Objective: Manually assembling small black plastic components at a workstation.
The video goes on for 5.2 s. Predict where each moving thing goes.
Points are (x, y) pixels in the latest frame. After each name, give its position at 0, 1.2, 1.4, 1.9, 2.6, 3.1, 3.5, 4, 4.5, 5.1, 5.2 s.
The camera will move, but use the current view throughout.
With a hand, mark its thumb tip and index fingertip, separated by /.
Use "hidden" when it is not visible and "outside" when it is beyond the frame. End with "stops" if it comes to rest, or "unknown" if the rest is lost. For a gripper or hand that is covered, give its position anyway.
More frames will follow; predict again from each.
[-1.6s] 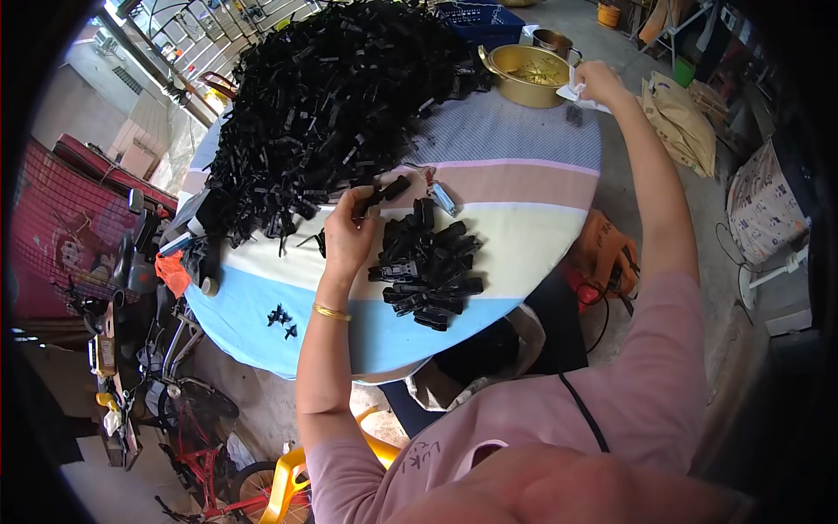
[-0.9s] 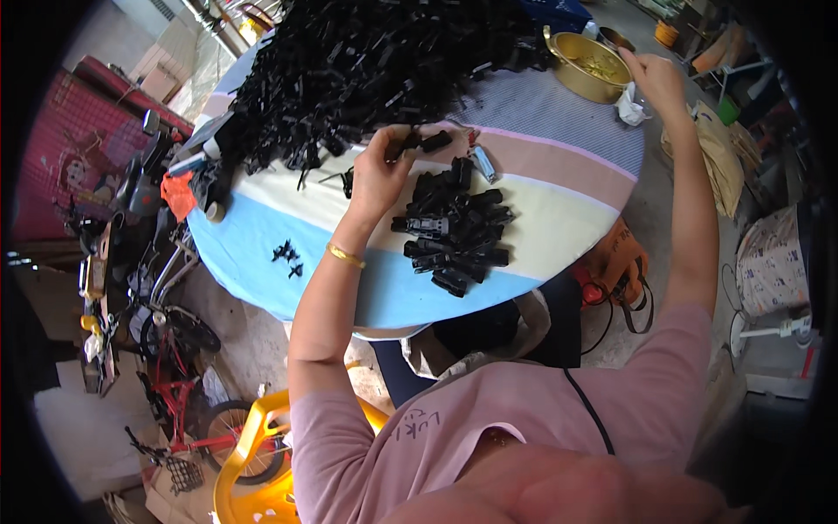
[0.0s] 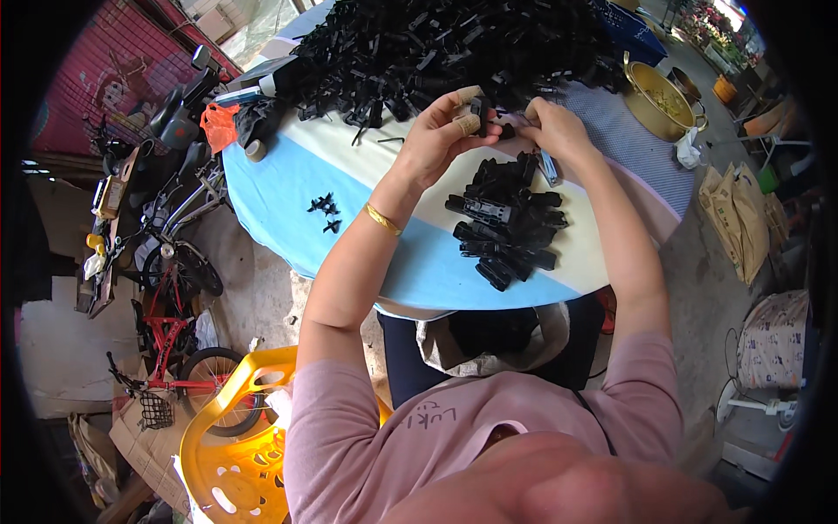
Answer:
black plastic clip: (479, 115) (492, 120) (493, 118) (486, 110) (487, 127) (510, 148) (514, 198) hidden hidden hidden hidden
black plastic clip: (505, 131) (505, 131) (505, 131) (505, 131) (505, 131) (505, 131) (505, 131) (483, 121) (478, 125) (485, 138) (481, 125)
left hand: (472, 114)/(480, 94) (490, 132)/(484, 109) (492, 136)/(485, 115) (481, 117)/(473, 88) (477, 117)/(491, 99) (519, 163)/(525, 136) (526, 210)/(544, 170) (502, 158)/(485, 87) (501, 144)/(490, 112) (505, 149)/(497, 123) (505, 144)/(492, 106)
right hand: (528, 130)/(534, 115) (510, 124)/(501, 125) (506, 128)/(500, 133) (515, 119)/(506, 119) (516, 121)/(510, 125) (528, 116)/(536, 108) (537, 100)/(536, 109) (494, 152)/(515, 151) (511, 128)/(498, 133) (505, 137)/(498, 146) (509, 126)/(502, 136)

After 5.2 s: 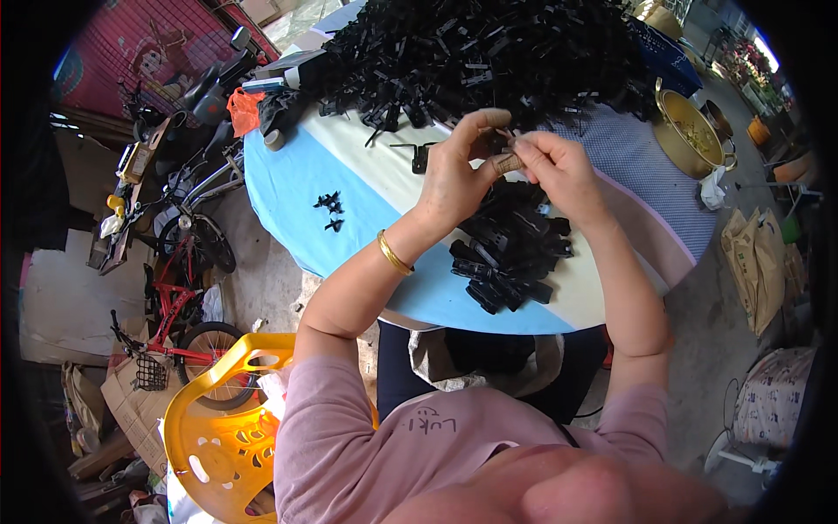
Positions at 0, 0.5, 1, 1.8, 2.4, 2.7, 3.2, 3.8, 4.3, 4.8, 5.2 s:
black plastic clip: (495, 139) (534, 146) (510, 140) (510, 147) hidden hidden hidden hidden hidden hidden hidden
black plastic clip: hidden hidden hidden hidden (497, 124) (481, 121) (490, 137) (496, 149) (538, 141) (518, 181) (503, 141)
left hand: (515, 162)/(505, 120) (508, 165)/(513, 135) (505, 153)/(501, 140) (512, 162)/(507, 140) (493, 135)/(493, 124) (468, 115)/(493, 104) (507, 156)/(495, 121) (516, 163)/(506, 137) (507, 172)/(503, 115) (512, 190)/(515, 178) (509, 159)/(494, 146)
right hand: (521, 144)/(512, 153) (549, 138)/(538, 121) (535, 142)/(528, 147) (540, 137)/(535, 144) (517, 135)/(526, 131) (510, 151)/(506, 145) (522, 141)/(507, 142) (515, 147)/(507, 152) (546, 134)/(543, 119) (533, 178)/(513, 166) (526, 148)/(518, 153)

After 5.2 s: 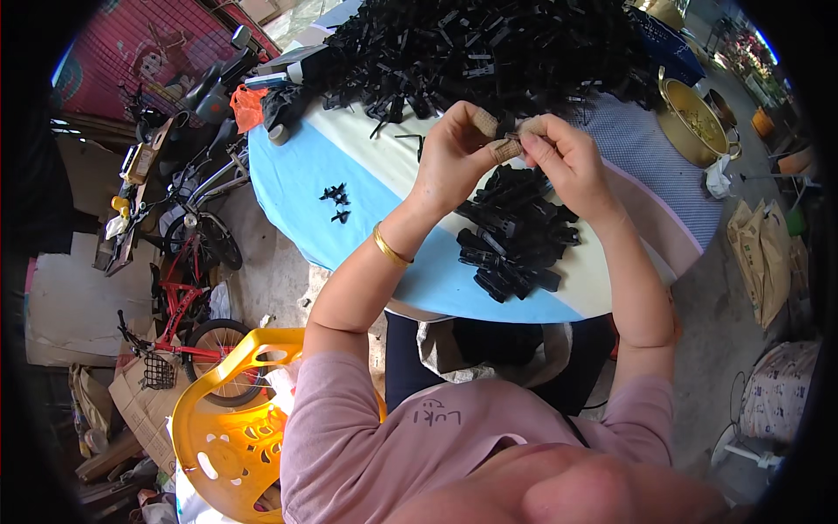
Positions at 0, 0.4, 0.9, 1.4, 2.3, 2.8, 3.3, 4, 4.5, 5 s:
black plastic clip: hidden hidden hidden (537, 101) (509, 133) (499, 127) (505, 136) (514, 138) (501, 130) (520, 149)
left hand: (514, 148)/(498, 135) (512, 145)/(504, 112) (512, 149)/(511, 126) (535, 194)/(540, 151) (517, 162)/(506, 107) (510, 145)/(498, 112) (509, 147)/(505, 123) (523, 159)/(521, 113) (516, 148)/(509, 118) (525, 170)/(520, 128)
right hand: (529, 136)/(522, 142) (524, 140)/(520, 146) (532, 136)/(526, 142) (544, 107)/(538, 89) (530, 135)/(529, 137) (520, 137)/(513, 142) (519, 139)/(515, 151) (520, 146)/(525, 133) (527, 137)/(516, 141) (556, 114)/(546, 116)

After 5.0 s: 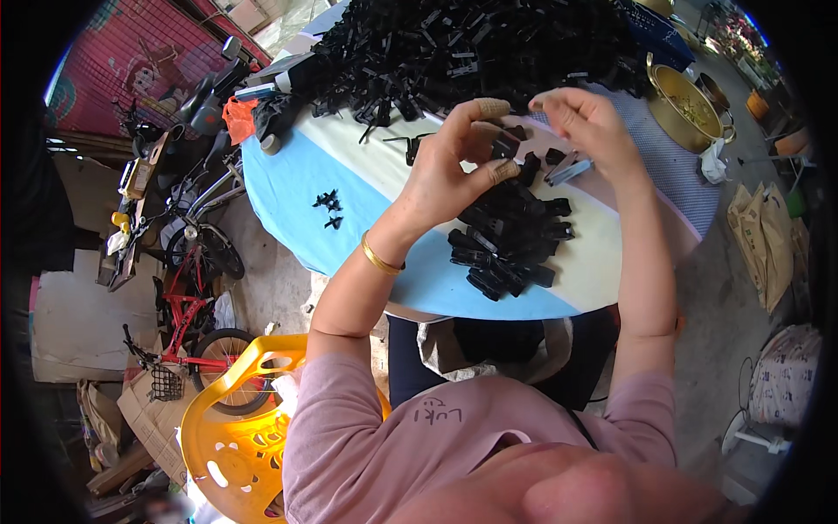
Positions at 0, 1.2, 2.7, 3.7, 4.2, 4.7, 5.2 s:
black plastic clip: hidden (463, 107) (515, 142) (477, 137) (522, 175) hidden hidden
black plastic clip: hidden hidden hidden hidden hidden (523, 96) (496, 122)
left hand: (512, 167)/(505, 125) (460, 114)/(465, 81) (491, 155)/(493, 124) (495, 143)/(486, 119) (522, 170)/(524, 163) (496, 118)/(481, 86) (516, 144)/(504, 81)
right hand: (541, 108)/(532, 111) (502, 134)/(494, 125) (531, 127)/(521, 115) (506, 131)/(504, 142) (534, 118)/(521, 107) (537, 90)/(533, 73) (512, 115)/(507, 100)

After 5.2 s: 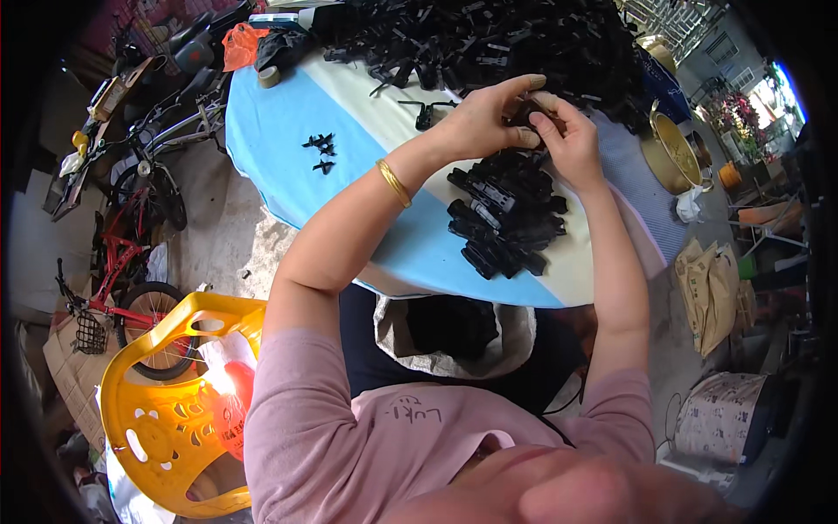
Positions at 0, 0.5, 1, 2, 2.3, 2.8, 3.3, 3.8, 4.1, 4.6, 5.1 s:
black plastic clip: (522, 113) (517, 99) (519, 119) (532, 128) (534, 111) (518, 117) (532, 136) hidden hidden hidden hidden
black plastic clip: hidden hidden hidden hidden hidden hidden hidden (537, 129) (531, 102) (516, 104) (521, 108)
left hand: (538, 137)/(543, 80) (531, 118)/(535, 86) (533, 127)/(532, 111) (527, 131)/(524, 128) (527, 114)/(524, 103) (529, 126)/(532, 105) (527, 121)/(527, 117) (505, 94)/(504, 90) (506, 88)/(510, 85) (517, 117)/(525, 88) (529, 129)/(528, 98)
right hand: (539, 111)/(535, 98) (546, 111)/(531, 107) (539, 120)/(528, 125) (545, 118)/(540, 106) (549, 114)/(541, 116) (538, 118)/(532, 127) (543, 130)/(549, 117) (549, 143)/(549, 127) (555, 117)/(552, 96) (550, 113)/(555, 92) (541, 122)/(529, 117)

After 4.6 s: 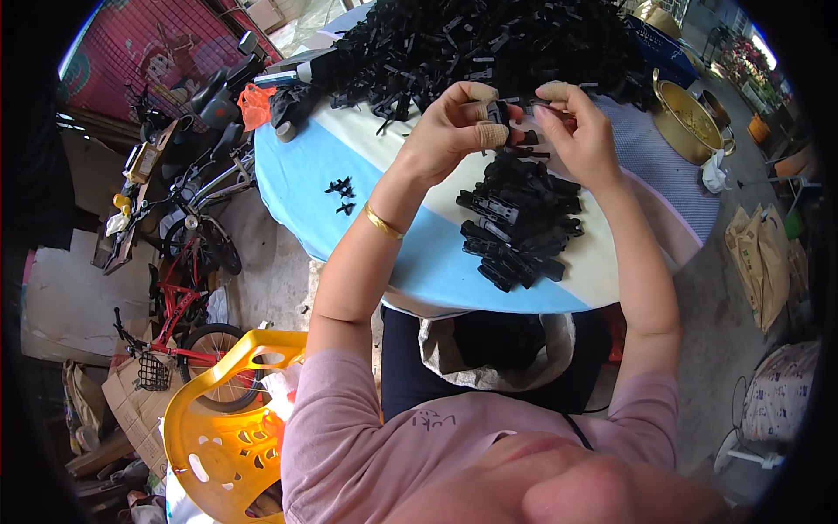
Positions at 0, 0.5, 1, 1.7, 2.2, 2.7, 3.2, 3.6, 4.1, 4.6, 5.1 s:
black plastic clip: (498, 115) (503, 118) (495, 120) (537, 129) (532, 143) (520, 134) (510, 126) hidden hidden hidden hidden
black plastic clip: hidden hidden hidden hidden hidden hidden hidden (516, 139) (530, 137) (508, 114) (504, 114)
left hand: (498, 129)/(502, 96) (515, 137)/(508, 106) (506, 132)/(500, 103) (507, 161)/(527, 118) (520, 140)/(510, 132) (518, 134)/(515, 110) (526, 151)/(520, 122) (511, 135)/(504, 102) (520, 146)/(494, 79) (524, 153)/(506, 76) (515, 129)/(505, 100)
right hand: (535, 115)/(533, 92) (525, 126)/(514, 125) (510, 124)/(504, 132) (547, 118)/(534, 109) (540, 122)/(527, 112) (530, 126)/(526, 133) (542, 138)/(538, 131) (539, 156)/(539, 145) (542, 121)/(542, 127) (522, 131)/(522, 140) (526, 124)/(515, 130)

